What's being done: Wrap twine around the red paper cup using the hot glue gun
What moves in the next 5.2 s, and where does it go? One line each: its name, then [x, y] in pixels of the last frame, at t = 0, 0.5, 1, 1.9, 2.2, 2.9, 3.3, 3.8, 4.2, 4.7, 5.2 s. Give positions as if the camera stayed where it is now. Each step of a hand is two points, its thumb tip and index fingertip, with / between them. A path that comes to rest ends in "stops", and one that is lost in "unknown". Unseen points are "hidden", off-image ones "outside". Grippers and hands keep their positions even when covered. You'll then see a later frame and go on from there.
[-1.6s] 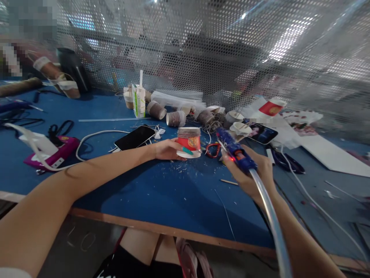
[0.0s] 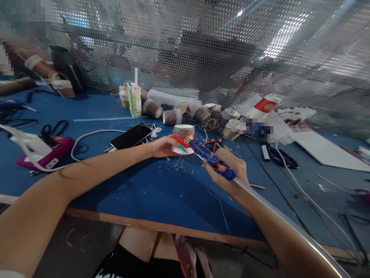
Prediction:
red paper cup partly wrapped in twine: [183, 139] [183, 139] [183, 139] [182, 139] [182, 139] [182, 139] [183, 139] [185, 141] [186, 140] [181, 132] [181, 131]
blue hot glue gun: [213, 160] [213, 160] [216, 160] [221, 158] [222, 157] [225, 145] [217, 150] [224, 150] stops
left hand: [181, 147]/[188, 142] [180, 147]/[188, 142] [179, 147]/[188, 141] [172, 146]/[189, 139] [171, 145]/[191, 137] [172, 145]/[189, 140] [175, 145]/[190, 140] [179, 147]/[191, 143] [179, 145]/[190, 143] [173, 126]/[191, 137] [173, 127]/[192, 136]
right hand: [207, 160]/[209, 164] [208, 162]/[213, 167] [209, 162]/[217, 167] [214, 160]/[223, 166] [214, 159]/[223, 166] [221, 152]/[225, 150] [219, 151]/[221, 137] [200, 153]/[199, 146] [209, 147]/[206, 147] [210, 156]/[212, 149] [251, 145]/[269, 143]

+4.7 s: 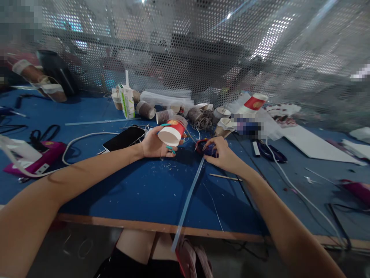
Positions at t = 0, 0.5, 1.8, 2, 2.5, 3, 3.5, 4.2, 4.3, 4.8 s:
red paper cup partly wrapped in twine: [173, 131] [174, 131] [179, 142] [179, 141] [175, 142] [174, 144] [178, 143] stops
left hand: [165, 126]/[184, 136] [165, 127]/[184, 135] [175, 151]/[185, 144] [173, 149]/[184, 143] [173, 152]/[184, 142] [169, 153]/[183, 145] [172, 152]/[186, 143] [172, 152]/[182, 145] [171, 152]/[182, 146] [173, 151]/[184, 144]
right hand: [204, 154]/[205, 147] [241, 142]/[257, 139] [199, 164]/[199, 160] [207, 161]/[209, 160] [197, 168]/[197, 166] [208, 159]/[211, 152] [201, 172]/[199, 158] [210, 165]/[212, 155] [211, 161]/[215, 154] [201, 171]/[199, 158]

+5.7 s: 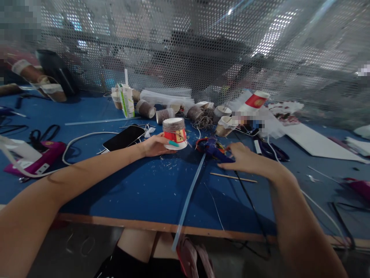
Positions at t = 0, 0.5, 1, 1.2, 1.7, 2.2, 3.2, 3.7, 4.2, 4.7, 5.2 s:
blue hot glue gun: [215, 150] [226, 135] [220, 154] [212, 161] [209, 160] [209, 160] [215, 159] [216, 157] [213, 147] [209, 147] [209, 147]
right hand: [218, 160]/[227, 153] [223, 142]/[226, 134] [207, 157]/[205, 157] [201, 162]/[203, 165] [201, 161]/[208, 167] [202, 162]/[214, 168] [205, 161]/[215, 169] [207, 159]/[217, 167] [212, 153]/[217, 139] [194, 167]/[188, 159] [211, 142]/[205, 151]

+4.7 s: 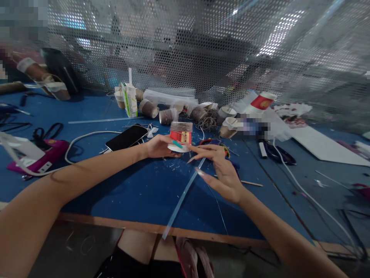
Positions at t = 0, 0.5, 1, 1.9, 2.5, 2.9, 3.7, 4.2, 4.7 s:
left hand: [173, 142]/[185, 142] [173, 141]/[186, 139] [178, 141]/[186, 141] [179, 144]/[187, 141] [174, 146]/[187, 141] [168, 147]/[186, 142] [175, 151]/[188, 144] stops
right hand: [197, 169]/[192, 160] [216, 144]/[209, 152] [209, 156]/[203, 162] [225, 145]/[219, 152] [221, 145]/[213, 158] [229, 139]/[224, 151] [197, 164]/[198, 164] [213, 154]/[211, 156] [217, 149]/[214, 157]

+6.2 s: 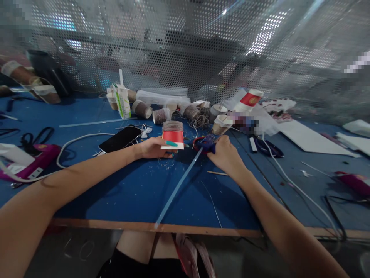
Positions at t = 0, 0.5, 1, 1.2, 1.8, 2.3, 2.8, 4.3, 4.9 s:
blue hot glue gun: [209, 145] [226, 142] [215, 153] [211, 158] [208, 159] [212, 156] [206, 147] [203, 151] [203, 151]
left hand: [168, 144]/[179, 141] [170, 150]/[180, 140] [170, 151]/[179, 140] [171, 152]/[179, 141] [172, 152]/[180, 143] [169, 151]/[180, 141] [171, 145]/[178, 139] [178, 151]/[184, 142] [179, 152]/[182, 142]

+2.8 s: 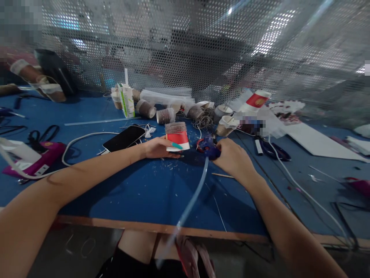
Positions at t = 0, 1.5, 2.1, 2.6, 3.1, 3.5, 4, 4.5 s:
tangled bundle of twine: [204, 121] [204, 121] [204, 121] [204, 121] [204, 121] [206, 123] [206, 119] [196, 115]
left hand: [175, 146]/[182, 140] [182, 152]/[187, 143] [183, 153]/[186, 143] [176, 148]/[167, 128] [199, 114]/[197, 116] [204, 117]/[208, 113] [199, 111]/[206, 111] [196, 102]/[204, 94]
right hand: [210, 155]/[216, 150] [203, 159]/[198, 151] [204, 151]/[202, 149] [237, 136]/[239, 137] [233, 137]/[235, 138] [229, 139]/[228, 140] [216, 131]/[220, 122] [189, 104]/[195, 108]

